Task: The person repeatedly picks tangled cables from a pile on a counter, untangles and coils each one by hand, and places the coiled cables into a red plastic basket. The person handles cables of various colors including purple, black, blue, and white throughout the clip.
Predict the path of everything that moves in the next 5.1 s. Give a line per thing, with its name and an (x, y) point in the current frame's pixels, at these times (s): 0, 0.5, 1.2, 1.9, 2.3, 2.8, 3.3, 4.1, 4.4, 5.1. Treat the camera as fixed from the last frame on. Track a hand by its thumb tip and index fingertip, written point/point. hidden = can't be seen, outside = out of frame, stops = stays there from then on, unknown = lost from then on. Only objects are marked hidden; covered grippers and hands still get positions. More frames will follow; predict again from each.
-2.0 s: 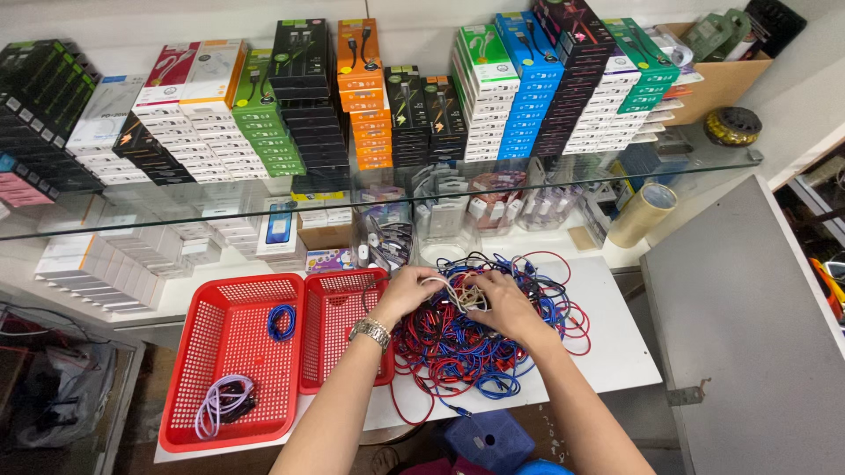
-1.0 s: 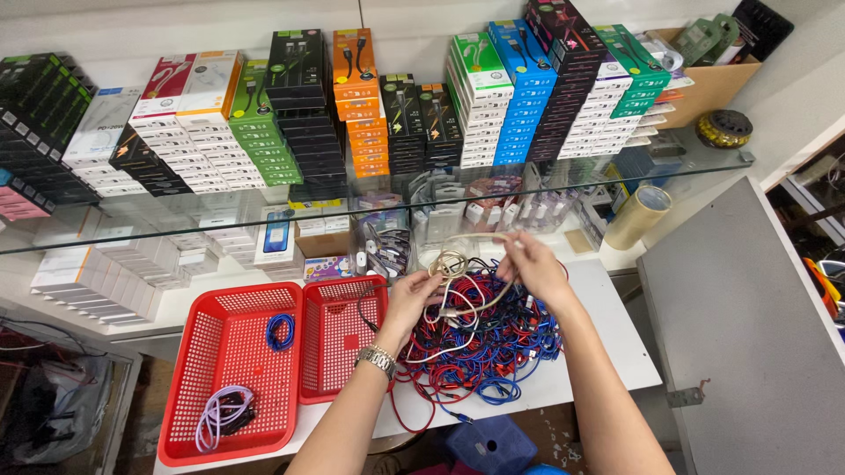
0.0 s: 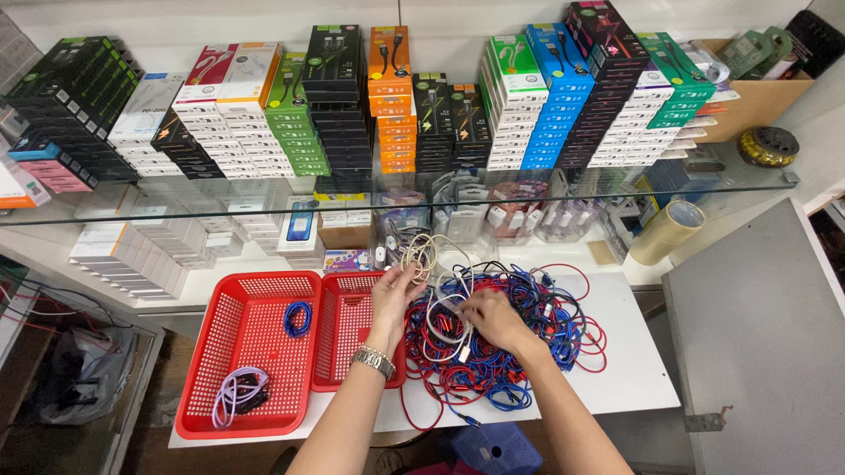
beige braided cable: (422, 259) (416, 259) (440, 301) (461, 314) (467, 310) (468, 300) (462, 305) (464, 299) (451, 299) (447, 306)
left hand: (412, 268)/(415, 271) (388, 262)/(395, 256) (427, 277)/(429, 267) (458, 291)/(460, 277) (458, 299)/(461, 284) (456, 291)/(447, 288) (443, 289)/(443, 278) (452, 283)/(450, 274) (439, 279)/(442, 275) (439, 285)/(438, 277)
right hand: (466, 303)/(461, 296) (480, 265)/(473, 271) (441, 276)/(440, 265) (459, 276)/(453, 272) (468, 272)/(460, 270) (466, 280)/(458, 286) (457, 288)/(453, 268) (469, 281)/(466, 282) (465, 283)/(463, 292) (454, 290)/(456, 279)

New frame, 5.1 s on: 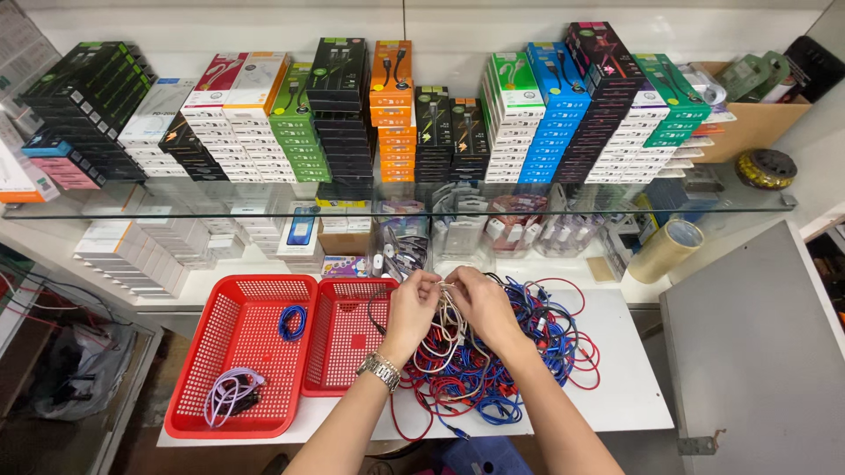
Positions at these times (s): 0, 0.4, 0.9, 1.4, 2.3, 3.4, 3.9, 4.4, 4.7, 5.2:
beige braided cable: (444, 309) (437, 304) (440, 308) (460, 298) (429, 286) (448, 297) (400, 267) (435, 272) (448, 291) (451, 262)
left hand: (436, 289)/(436, 280) (427, 284)/(424, 270) (428, 286)/(431, 282) (435, 284)/(446, 283) (415, 270)/(422, 263) (447, 290)/(449, 291) (381, 254)/(384, 254) (394, 269)/(396, 269) (440, 272)/(443, 272) (385, 258)/(388, 254)
right hand: (450, 293)/(453, 283) (444, 289)/(446, 277) (443, 290)/(447, 284) (478, 269)/(471, 272) (442, 296)/(444, 296) (457, 262)/(457, 264) (458, 292)/(468, 312) (552, 264)/(550, 268) (455, 278)/(449, 277) (582, 273)/(590, 283)

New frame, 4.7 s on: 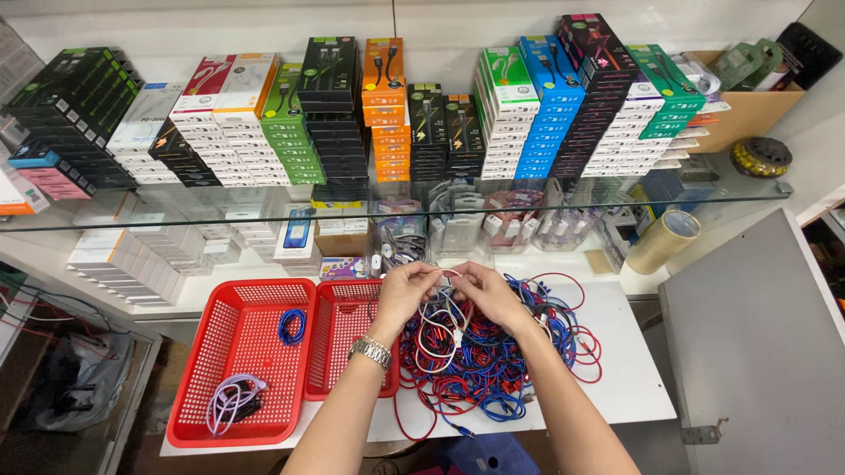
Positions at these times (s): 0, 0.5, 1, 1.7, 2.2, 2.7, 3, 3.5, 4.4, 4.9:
beige braided cable: (446, 293) (448, 264) (425, 270) (405, 280) (447, 307) (410, 258) (449, 293) (414, 248) (399, 299) (402, 289)
left hand: (438, 274)/(440, 273) (381, 261)/(384, 257) (406, 278)/(414, 289) (356, 256)/(372, 259) (435, 304)/(443, 328) (377, 226)/(391, 213) (446, 303)/(437, 311) (376, 234)/(391, 237) (376, 290)/(395, 309) (400, 276)/(404, 283)
right hand: (453, 280)/(447, 279) (580, 272)/(589, 281) (496, 248)/(489, 253) (457, 287)/(454, 291) (475, 272)/(475, 275) (450, 298)/(440, 309) (510, 271)/(504, 277) (528, 248)/(521, 251) (493, 244)/(485, 242) (424, 324)/(420, 328)

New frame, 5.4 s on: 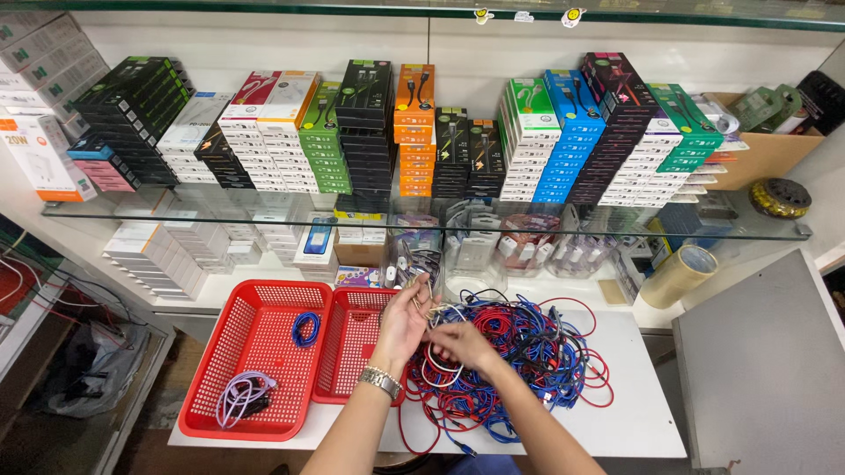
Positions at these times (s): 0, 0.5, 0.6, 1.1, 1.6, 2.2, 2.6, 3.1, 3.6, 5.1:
beige braided cable: (428, 306) (435, 317) (435, 322) (441, 316) (449, 321) (444, 320) (431, 313) (422, 301) (425, 299) (429, 298)
left hand: (414, 283)/(427, 277) (430, 299)/(444, 313) (432, 301)/(445, 319) (435, 312)/(441, 316) (437, 320)/(436, 321) (435, 311)/(430, 311) (425, 312)/(415, 295) (405, 297)/(402, 286) (427, 302)/(417, 299) (418, 301)/(421, 298)
right hand: (431, 335)/(428, 343) (438, 310)/(441, 296) (442, 317)/(439, 299) (451, 308)/(457, 293) (461, 300)/(457, 292) (454, 304)/(442, 308) (443, 316)/(433, 311) (440, 309)/(445, 296) (431, 300)/(443, 297) (443, 294)/(434, 297)

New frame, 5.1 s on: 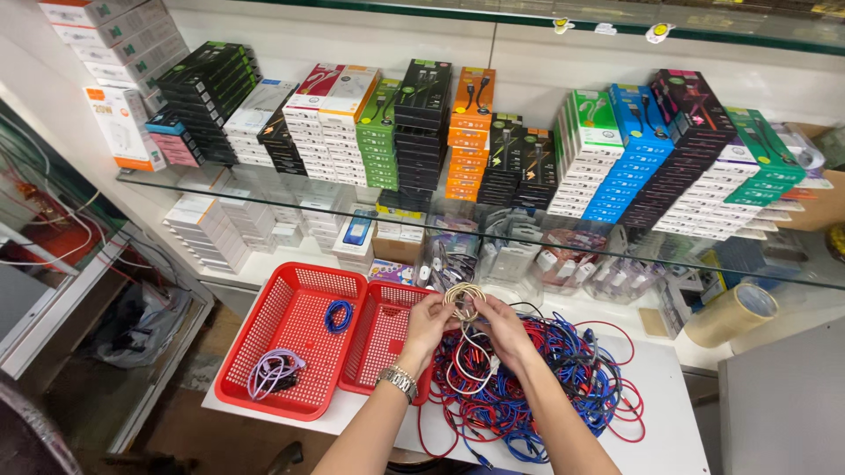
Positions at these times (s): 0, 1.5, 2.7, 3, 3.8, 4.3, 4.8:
beige braided cable: (463, 302) (320, 387) (299, 394) stops
light purple cable: (273, 372) (260, 354) (267, 334) (290, 320) (310, 318) (318, 312) (300, 331)
left hand: (451, 304)/(454, 301) (287, 377)/(278, 363) (268, 333)/(266, 323) (272, 325)/(281, 326) (265, 345)/(266, 339) (338, 337)/(337, 336) (279, 313)/(296, 318)
right hand: (478, 300)/(467, 302) (333, 372)/(328, 369) (297, 302)/(285, 300) (335, 272)/(330, 272) (387, 237)/(387, 241) (361, 249)/(354, 250) (343, 304)/(347, 269)

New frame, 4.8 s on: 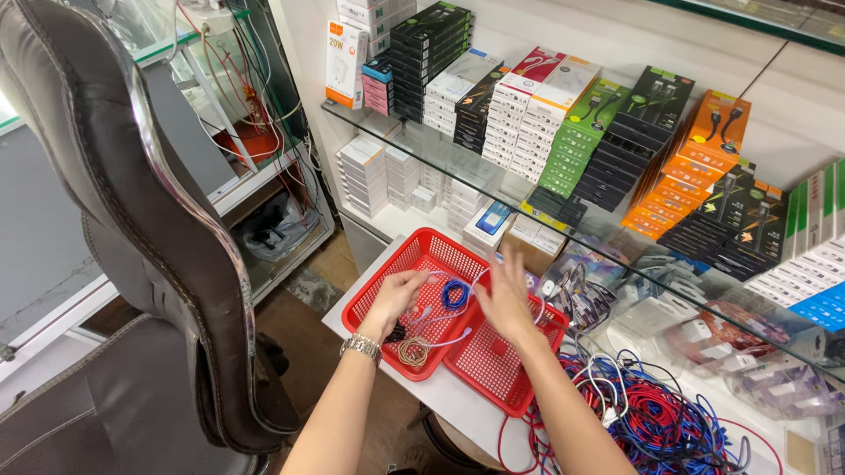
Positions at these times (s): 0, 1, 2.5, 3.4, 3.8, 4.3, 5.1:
light purple cable: (452, 301) (454, 317) (452, 320) (461, 311) (438, 273) (449, 322) (447, 295)
left hand: (424, 273)/(435, 283) (451, 298)/(451, 310) (457, 296)/(454, 315) (445, 283)/(443, 320) (415, 234)/(432, 231) (455, 311)/(453, 337) (446, 274)/(457, 293)
right hand: (478, 287)/(493, 256) (473, 305)/(473, 311) (461, 302)/(462, 305) (476, 296)/(475, 302) (453, 308)/(441, 315) (492, 287)/(486, 285) (455, 294)/(462, 288)

